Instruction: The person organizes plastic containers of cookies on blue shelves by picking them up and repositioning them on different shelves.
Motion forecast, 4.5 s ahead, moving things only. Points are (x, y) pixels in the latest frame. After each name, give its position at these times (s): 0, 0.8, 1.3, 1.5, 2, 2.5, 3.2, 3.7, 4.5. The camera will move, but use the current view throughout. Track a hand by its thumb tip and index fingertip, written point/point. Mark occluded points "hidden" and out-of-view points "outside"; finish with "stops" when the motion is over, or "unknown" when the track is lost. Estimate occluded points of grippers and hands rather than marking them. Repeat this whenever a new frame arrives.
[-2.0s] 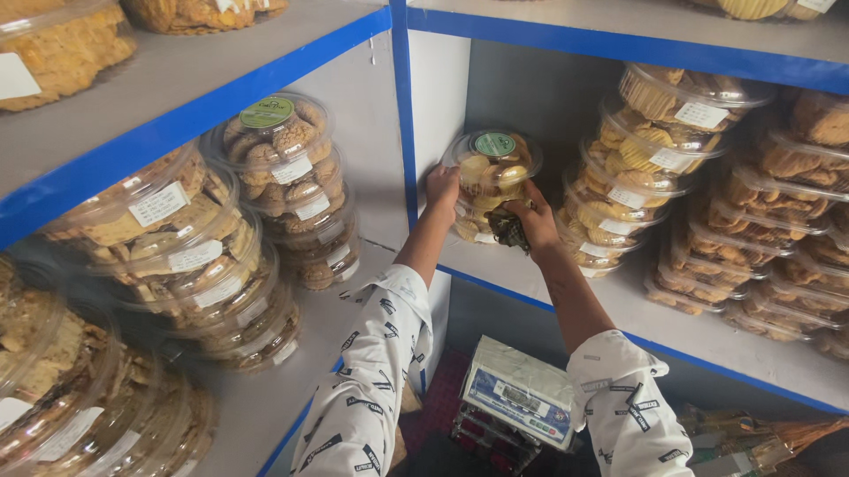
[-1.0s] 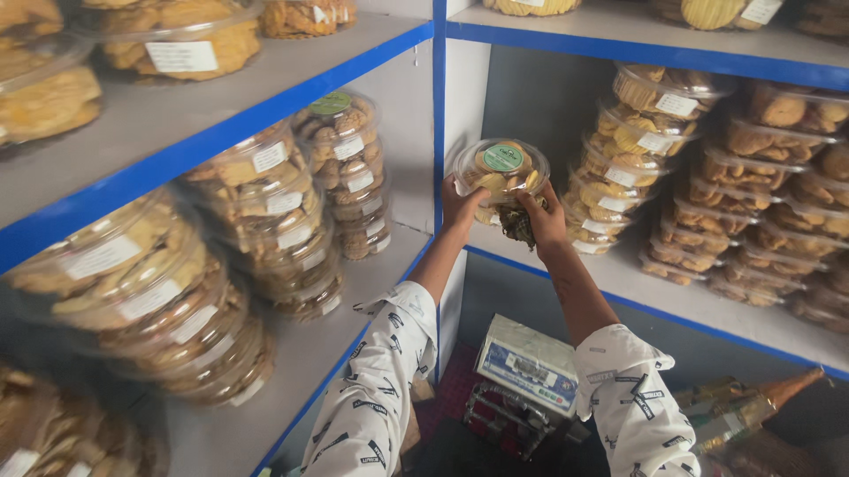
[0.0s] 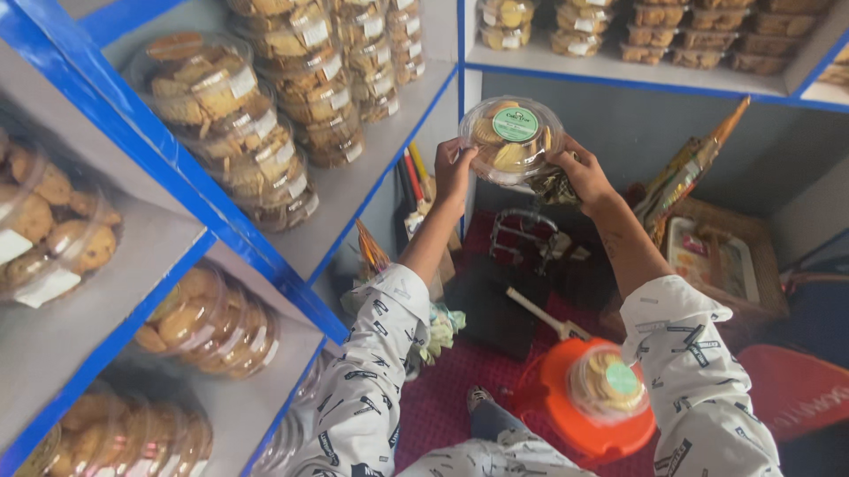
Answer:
round clear cookie container with green label: (511, 138) (608, 240) (652, 323) (645, 343) (636, 350) stops
crumpled olive patterned cloth: (553, 187) (648, 280) (703, 368) (689, 391) (670, 404) (672, 407) (673, 402) outside (528, 390)
left hand: (474, 145)/(458, 139) (564, 259)/(543, 251) (592, 345)/(573, 333) (592, 367)/(573, 355) (586, 377)/(569, 366) (587, 376)/(568, 369) (591, 383)/(577, 375) (585, 400)/(575, 398) (514, 357)/(513, 356)
right hand: (549, 148)/(553, 132) (640, 251)/(640, 243) (688, 345)/(671, 331) (673, 368)/(664, 360) (663, 380)/(656, 368) (660, 382)/(653, 375) (667, 380)/(663, 373) (626, 457)/(624, 453) (512, 369)/(512, 366)

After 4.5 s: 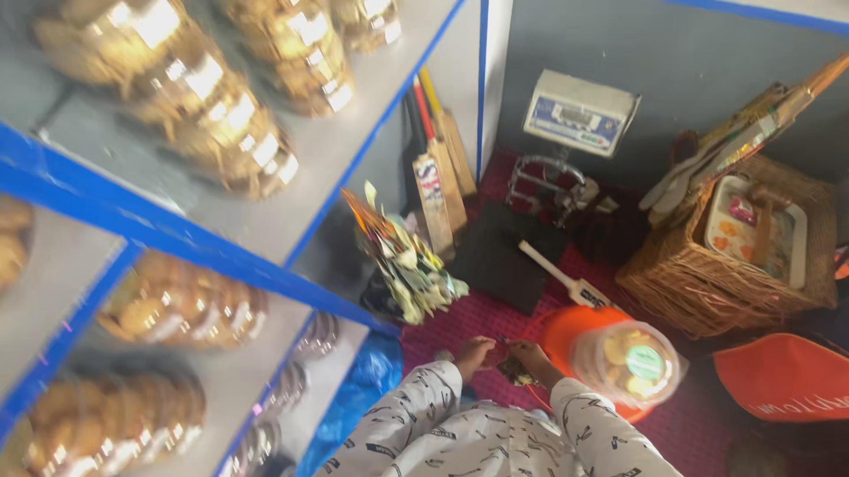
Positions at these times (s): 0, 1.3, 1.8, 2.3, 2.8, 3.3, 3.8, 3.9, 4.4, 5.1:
round clear cookie container with green label: hidden outside outside outside outside outside outside outside (551, 57) (608, 197)
crumpled olive patterned cloth: (515, 370) (561, 45) outside outside outside outside (588, 12) (591, 22) (598, 126) (658, 259)
left hand: (500, 342)/(500, 339) (493, 44)/(489, 43) outside outside outside outside outside outside (511, 83)/(491, 67) (562, 212)/(545, 190)
right hand: (500, 347)/(502, 343) (556, 21)/(562, 15) outside outside outside outside outside outside (601, 80)/(610, 66) (663, 234)/(662, 203)

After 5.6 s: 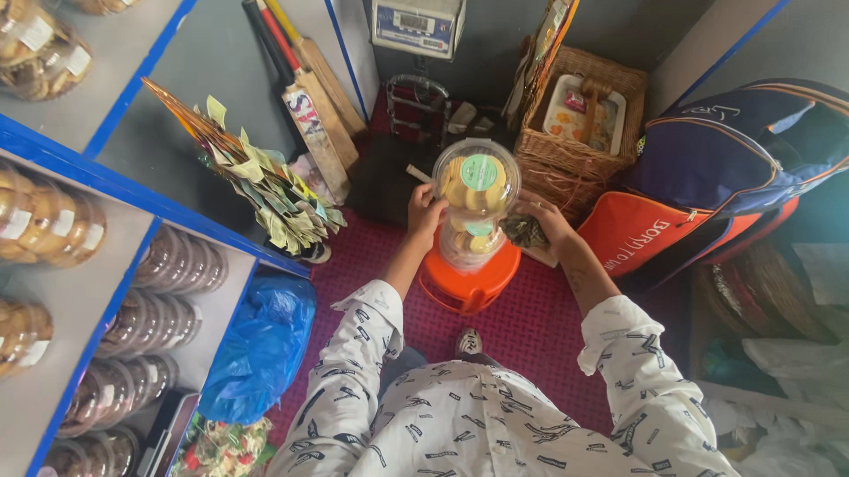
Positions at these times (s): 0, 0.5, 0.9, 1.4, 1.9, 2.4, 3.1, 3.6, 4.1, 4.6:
round clear cookie container with green label: (476, 182) (491, 216) (494, 221) (492, 223) (479, 220) stops
crumpled olive patterned cloth: (525, 232) (524, 258) (523, 260) (520, 265) (521, 345) (459, 323) (372, 287) (333, 194) (334, 50) outside
left hand: (448, 199)/(436, 184) (466, 235)/(454, 223) (466, 244)/(453, 228) (464, 243)/(450, 231) (462, 271)/(453, 268) (437, 279)/(437, 281) (351, 220)/(362, 225) (326, 146)/(337, 150) (304, 7)/(315, 12) outside
right hand: (513, 212)/(511, 191) (517, 237)/(519, 225) (515, 237)/(522, 226) (514, 243)/(522, 232) (511, 325)/(509, 326) (445, 322)/(445, 305) (354, 278)/(358, 246) (318, 180)/(328, 156) (318, 23)/(328, 11) outside

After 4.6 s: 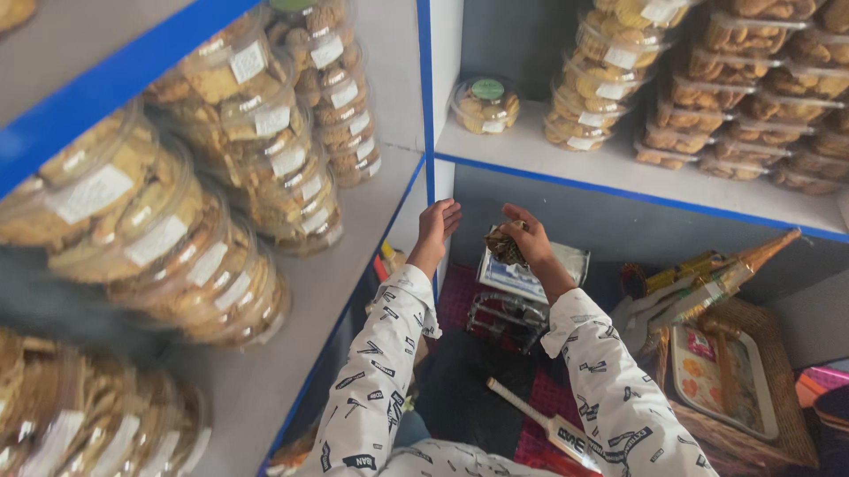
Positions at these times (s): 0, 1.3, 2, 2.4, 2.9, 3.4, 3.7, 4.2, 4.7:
round clear cookie container with green label: (486, 105) (495, 112) (510, 179) (533, 266) (539, 406) outside outside outside outside
crumpled olive patterned cloth: (505, 244) (514, 154) (548, 230) (584, 325) (593, 472) outside outside outside outside
left hand: (452, 199)/(454, 199) (482, 120)/(472, 107) (480, 192)/(464, 177) (499, 275)/(481, 251) (502, 424)/(480, 384) outside/(511, 465) outside outside outside
right hand: (496, 226)/(501, 205) (521, 126)/(534, 122) (551, 199)/(553, 192) (588, 292)/(588, 274) (600, 441)/(599, 409) outside outside outside outside

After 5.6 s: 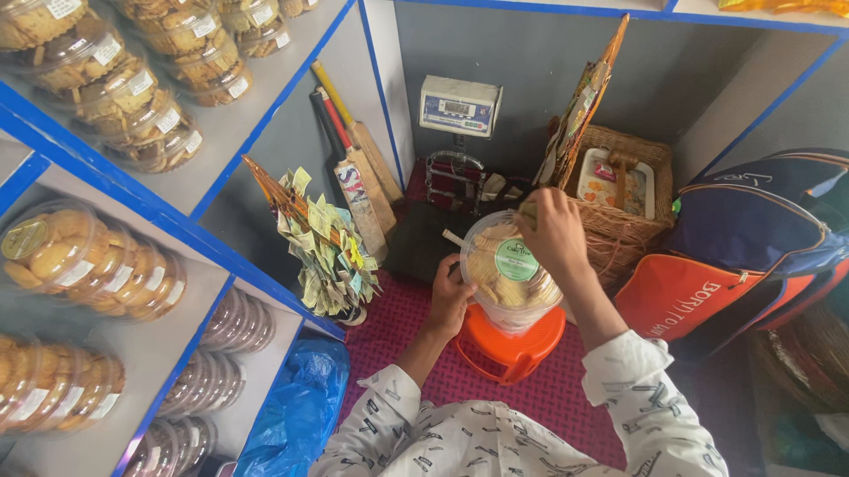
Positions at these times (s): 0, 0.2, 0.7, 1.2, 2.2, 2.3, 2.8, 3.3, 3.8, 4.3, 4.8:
round clear cookie container with green label: (512, 262) (505, 265) (501, 254) (473, 241) (475, 247) (473, 242) (479, 249) (469, 241) (485, 249) stops
crumpled olive patterned cloth: (528, 215) (478, 217) (451, 281) (513, 280) (533, 278) (524, 290) (545, 267) (511, 317) (542, 271) (536, 292) (516, 310)
left hand: (475, 284)/(460, 257) (469, 284)/(456, 257) (460, 275)/(449, 258) (440, 268)/(426, 248) (437, 270)/(423, 247) (436, 268)/(423, 246) (440, 274)/(426, 249) (436, 271)/(420, 246) (447, 274)/(432, 249) stops
right hand: (515, 219)/(534, 200) (463, 229)/(473, 209) (438, 298)/(442, 275) (499, 294)/(501, 277) (519, 286)/(524, 253) (510, 299)/(512, 267) (534, 282)/(536, 248) (507, 330)/(499, 297) (536, 283)/(542, 248) (523, 318)/(514, 293) (508, 323)/(504, 292)

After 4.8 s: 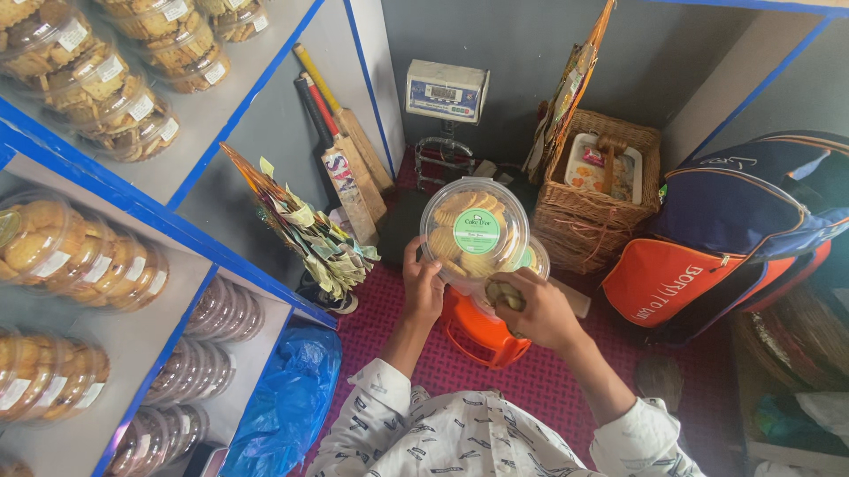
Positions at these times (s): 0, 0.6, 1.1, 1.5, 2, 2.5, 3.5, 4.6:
round clear cookie container with green label: (475, 233) (473, 236) (468, 235) (468, 238) (468, 234) (458, 233) (334, 138) (364, 9)
crumpled olive patterned cloth: (505, 295) (538, 267) (535, 269) (549, 252) (549, 252) (561, 251) (381, 193) (388, 54)
left hand: (439, 261)/(422, 237) (438, 264)/(421, 239) (434, 264)/(417, 239) (434, 264)/(418, 240) (432, 258)/(416, 235) (426, 263)/(409, 241) (310, 170)/(293, 155) (341, 37)/(325, 28)
right hand: (497, 309)/(494, 278) (529, 280)/(527, 246) (526, 278)/(524, 252) (537, 265)/(546, 233) (531, 260)/(537, 235) (548, 234)/(556, 230) (362, 170)/(382, 140) (380, 30)/(394, 15)

